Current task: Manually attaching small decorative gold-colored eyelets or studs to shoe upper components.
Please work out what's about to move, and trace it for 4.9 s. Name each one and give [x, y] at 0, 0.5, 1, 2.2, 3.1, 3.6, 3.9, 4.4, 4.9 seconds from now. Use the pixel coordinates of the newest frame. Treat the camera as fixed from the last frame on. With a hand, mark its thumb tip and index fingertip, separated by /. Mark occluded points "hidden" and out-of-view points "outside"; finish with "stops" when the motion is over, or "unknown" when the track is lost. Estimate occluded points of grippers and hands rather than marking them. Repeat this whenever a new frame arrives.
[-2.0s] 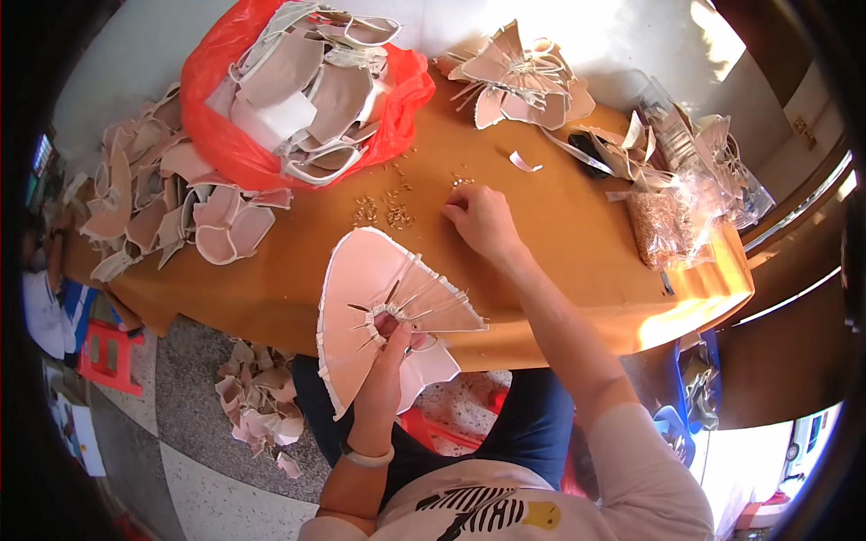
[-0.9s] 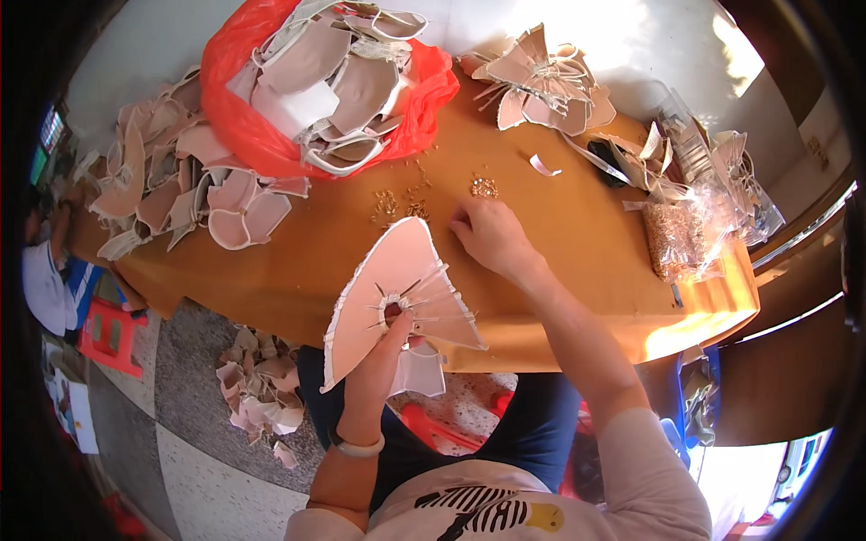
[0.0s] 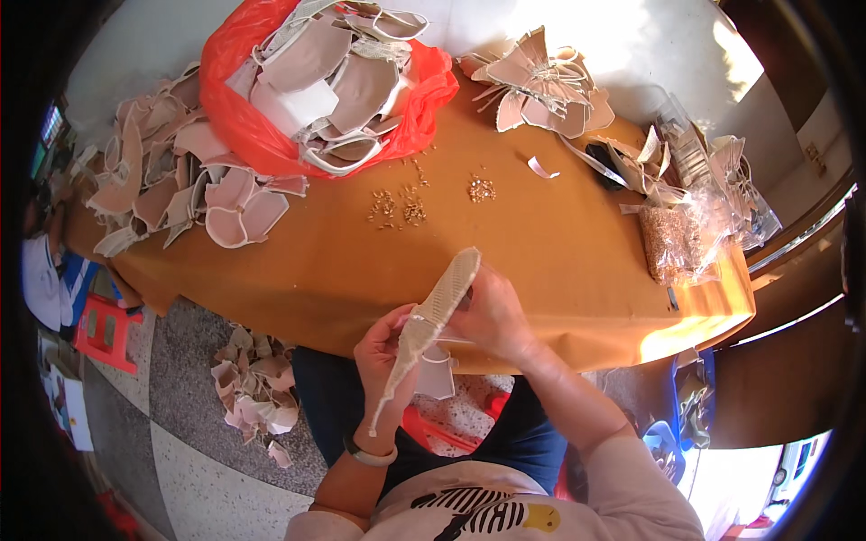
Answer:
beige woven shoe upper with pink lining: [428, 319] [392, 290] [394, 294] [396, 292] [391, 302] [400, 295] [406, 290] [404, 293] [414, 289]
left hand: [422, 325]/[414, 306] [401, 318]/[394, 302] [405, 307]/[400, 288] [407, 305]/[400, 288] [384, 318]/[384, 313] [399, 311]/[396, 302] [413, 305]/[413, 304] stops
right hand: [438, 309]/[452, 290] [431, 218]/[439, 217] [435, 306]/[433, 300] [428, 318]/[431, 309] [444, 223]/[442, 219] [460, 243]/[456, 238] [438, 308]/[433, 297] [439, 323]/[432, 313] [421, 221]/[424, 222]

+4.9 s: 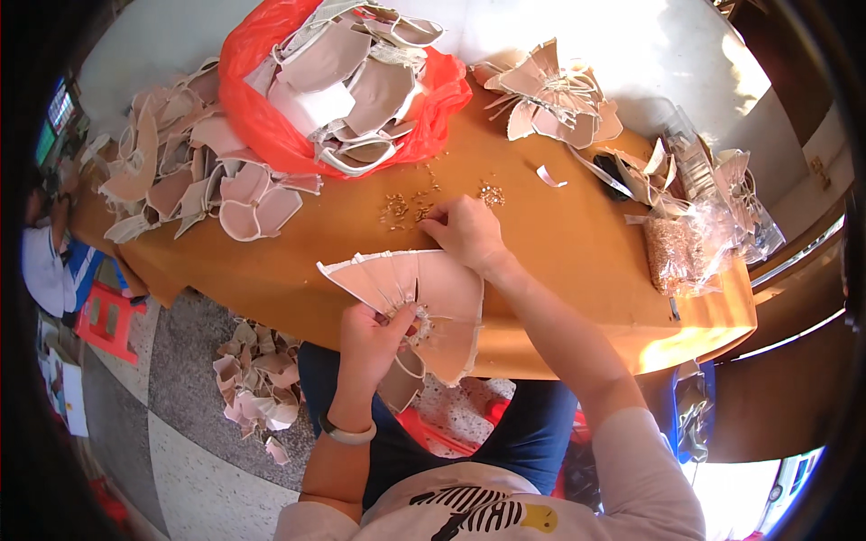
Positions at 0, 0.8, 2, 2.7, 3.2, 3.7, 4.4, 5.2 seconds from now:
beige woven shoe upper with pink lining: [421, 291] [415, 291] [422, 285] [430, 270] [449, 277] [451, 275] [429, 267] [457, 280]
left hand: [415, 306]/[414, 307] [427, 313]/[427, 304] [436, 306]/[433, 297] [443, 292]/[441, 287] [429, 280]/[436, 287] [430, 275]/[435, 283] [428, 288]/[433, 287] [425, 293]/[430, 289]
right hand: [430, 225]/[432, 226] [436, 301]/[433, 296] [440, 297]/[435, 296] [437, 281]/[438, 277] [456, 233]/[454, 236] [479, 225]/[481, 221] [439, 281]/[439, 277] [494, 237]/[492, 232]

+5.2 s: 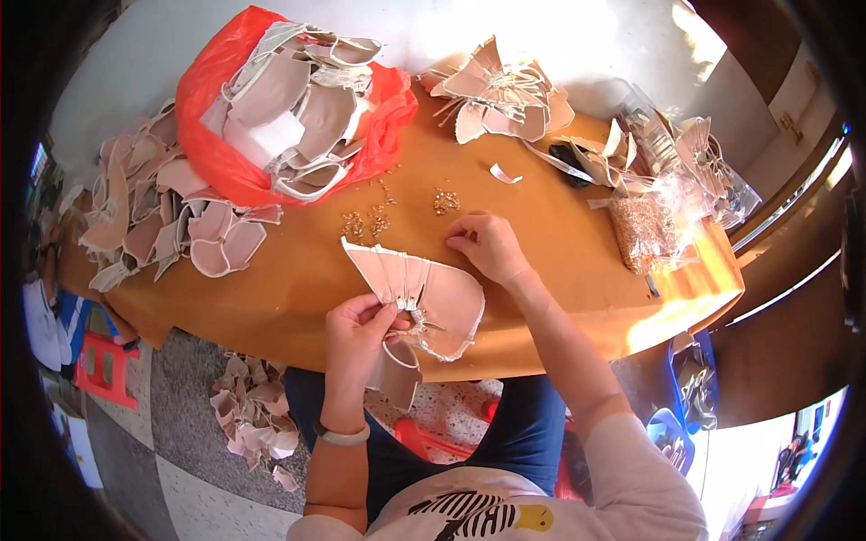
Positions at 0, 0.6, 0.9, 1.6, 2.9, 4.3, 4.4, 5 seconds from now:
beige woven shoe upper with pink lining: [422, 288] [408, 280] [406, 282] [403, 282] [469, 259] stops
left hand: [392, 305]/[397, 301] [409, 305]/[407, 300] [406, 307]/[406, 302] [381, 310]/[378, 292] [428, 286]/[416, 234] [478, 298]/[508, 280] stops
right hand: [456, 241]/[454, 237] [409, 301]/[408, 297] [409, 301]/[408, 297] [394, 302]/[399, 289] [530, 287]/[554, 263] [483, 203]/[480, 199] [485, 203]/[483, 199] [524, 277]/[520, 275]

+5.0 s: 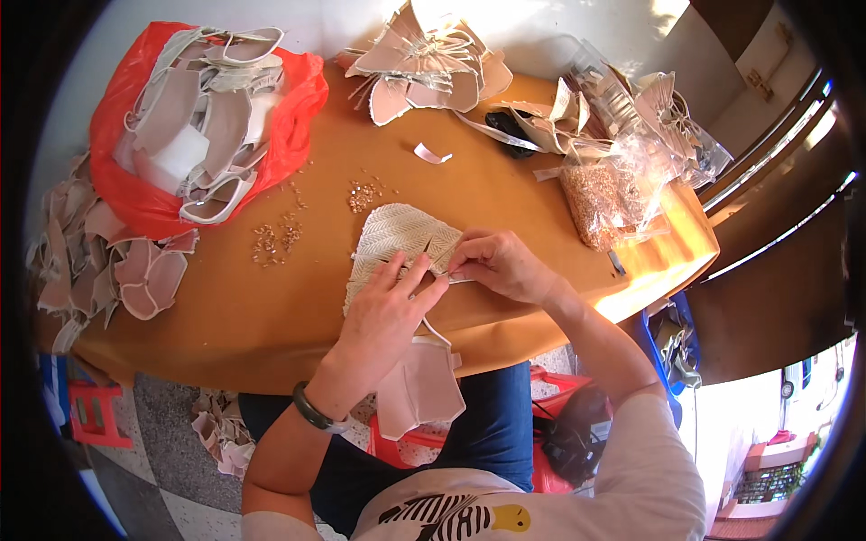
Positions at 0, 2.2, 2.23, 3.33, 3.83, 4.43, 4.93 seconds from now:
left hand: [412, 305]/[441, 280] [432, 315]/[440, 278] [431, 315]/[440, 278] [442, 321]/[442, 276] unknown
right hand: [460, 273]/[456, 271] [448, 265]/[450, 261] [447, 265]/[449, 261] [452, 268]/[447, 265] [449, 259]/[453, 250] [454, 266]/[444, 259] [455, 265]/[453, 263]

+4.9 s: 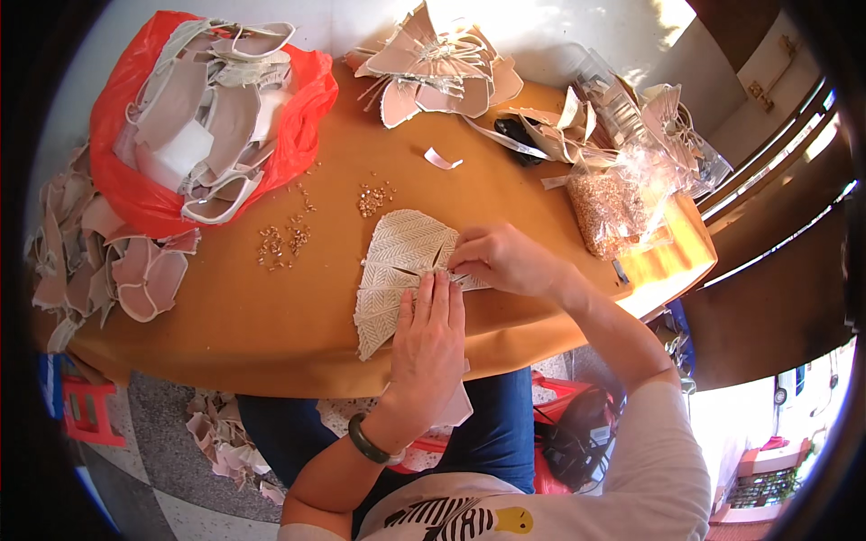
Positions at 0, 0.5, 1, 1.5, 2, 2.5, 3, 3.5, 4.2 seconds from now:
beige woven shoe upper with pink lining: [414, 256] [414, 256] [415, 257] [437, 261] stops
right hand: [465, 272]/[463, 269] [459, 273]/[454, 265] [472, 287]/[462, 280] [394, 189]/[392, 183] [475, 280]/[466, 275] [461, 275]/[458, 266] [461, 268]/[458, 259] [394, 200]/[393, 194] [444, 268]/[440, 262]

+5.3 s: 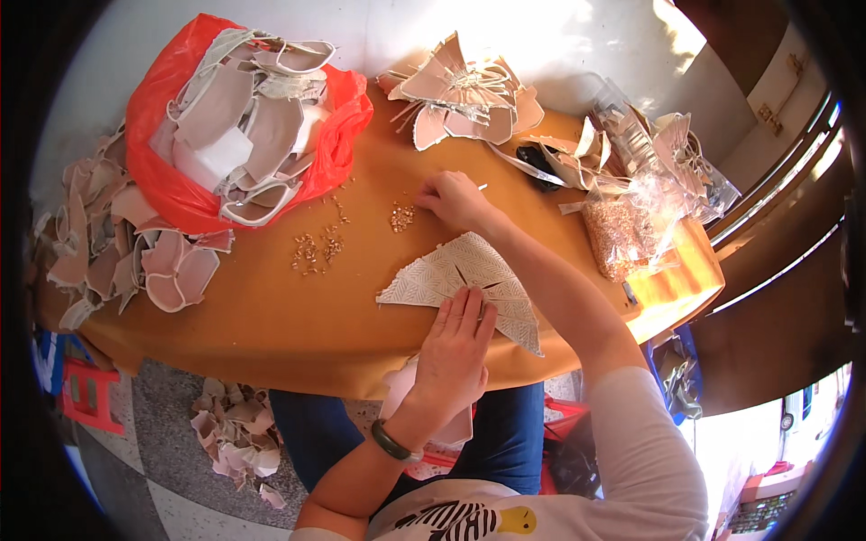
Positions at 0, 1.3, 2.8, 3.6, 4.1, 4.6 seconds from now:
right hand: [420, 204]/[421, 197] [455, 283]/[462, 271] [457, 283]/[458, 278] [452, 278]/[451, 272] [449, 281]/[450, 272] [416, 193]/[415, 188]

